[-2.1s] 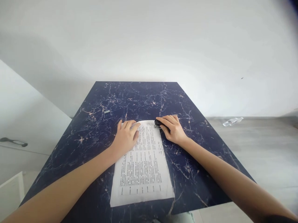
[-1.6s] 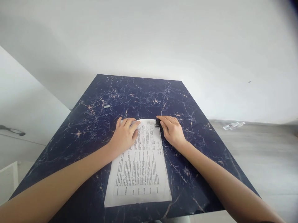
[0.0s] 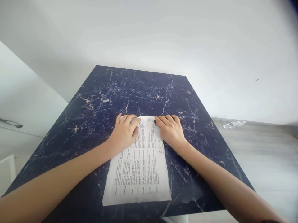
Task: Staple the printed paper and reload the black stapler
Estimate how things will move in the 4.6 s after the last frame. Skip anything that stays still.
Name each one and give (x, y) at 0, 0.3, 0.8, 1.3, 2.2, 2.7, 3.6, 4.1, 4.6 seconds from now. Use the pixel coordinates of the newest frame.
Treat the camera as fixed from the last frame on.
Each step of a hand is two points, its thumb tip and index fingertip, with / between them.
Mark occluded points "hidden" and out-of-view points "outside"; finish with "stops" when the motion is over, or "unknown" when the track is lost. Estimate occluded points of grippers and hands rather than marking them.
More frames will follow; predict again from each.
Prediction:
black stapler: (156, 122) (161, 121) (174, 118) (168, 115) (144, 132) stops
printed paper sheets: (139, 159) (139, 159) (139, 159) (144, 155) stops
strip of staples: (106, 101) (106, 101) (106, 101) (106, 101) (103, 104) (102, 106) hidden hidden hidden
left hand: (137, 127)/(141, 121) (136, 127)/(141, 121) (137, 128)/(141, 124) (138, 131)/(143, 125) (103, 106)/(107, 106) (100, 105)/(106, 101) (98, 107)/(99, 105) (103, 109)/(106, 108) (108, 109)/(114, 113)
right hand: (158, 123)/(153, 119) (163, 121)/(158, 114) (179, 120)/(176, 114) (171, 121)/(173, 116) (150, 136)/(149, 126) (155, 137)/(158, 131) (157, 137)/(159, 131) (157, 136)/(159, 132) (157, 136)/(157, 132)

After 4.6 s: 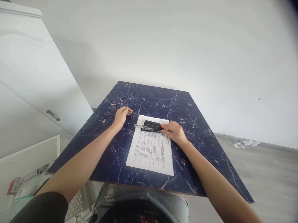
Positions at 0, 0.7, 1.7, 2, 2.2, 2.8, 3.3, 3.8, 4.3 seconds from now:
black stapler: (152, 126) (152, 126) (152, 123) (155, 120) (160, 121) (152, 127) stops
strip of staples: hidden hidden hidden hidden (123, 110) hidden hidden (158, 129) (183, 119)
left hand: (129, 108)/(131, 111) (142, 129)/(144, 126) (140, 114)/(146, 114) (138, 115)/(140, 112) (128, 106)/(128, 105) (147, 122)/(145, 117) (156, 136)/(153, 130) (151, 129)/(151, 124) (122, 111)/(123, 110)
right hand: (161, 130)/(161, 128) (157, 131)/(157, 122) (161, 135)/(152, 135) (166, 127)/(162, 123) (164, 125)/(166, 121) (157, 130)/(159, 126) (159, 134)/(152, 132) (163, 130)/(160, 129) (186, 119)/(186, 120)

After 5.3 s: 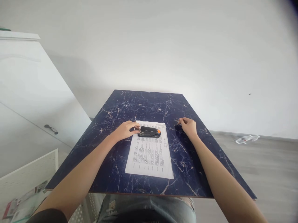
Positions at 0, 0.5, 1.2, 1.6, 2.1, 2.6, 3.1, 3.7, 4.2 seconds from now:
black stapler: (149, 132) (149, 132) (149, 132) (149, 132) (148, 132) (157, 134) (190, 138) stops
printed paper sheets: (150, 149) (150, 149) (150, 149) (150, 149) (150, 149) (150, 149) (197, 156) stops
left hand: (139, 132)/(140, 128) (139, 133)/(139, 131) (133, 134)/(139, 129) (134, 132)/(141, 129) (140, 131)/(146, 127) (140, 127)/(142, 124) (140, 126)/(141, 129) (135, 127)/(138, 131) (135, 128)/(140, 130)
right hand: (180, 119)/(179, 122) (179, 120)/(178, 124) (178, 119)/(177, 122) (154, 135)/(151, 127) (153, 135)/(148, 128) (162, 138)/(158, 131) (195, 140)/(190, 133) (153, 154)/(152, 156) (147, 155)/(147, 160)

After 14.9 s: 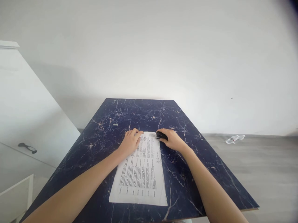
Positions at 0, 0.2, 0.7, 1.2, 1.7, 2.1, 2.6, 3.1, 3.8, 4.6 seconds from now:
black stapler: (162, 136) (160, 135) (160, 134) (157, 135) (157, 134) (156, 134) (155, 135) (160, 134) (166, 134) (148, 138)
right hand: (162, 139)/(156, 133) (161, 138)/(155, 132) (157, 135)/(155, 131) (157, 131)/(155, 134) (159, 129)/(156, 134) (157, 131)/(157, 136) (156, 131)/(157, 136) (154, 133)/(156, 136) (169, 136)/(164, 130) (152, 140)/(151, 137)

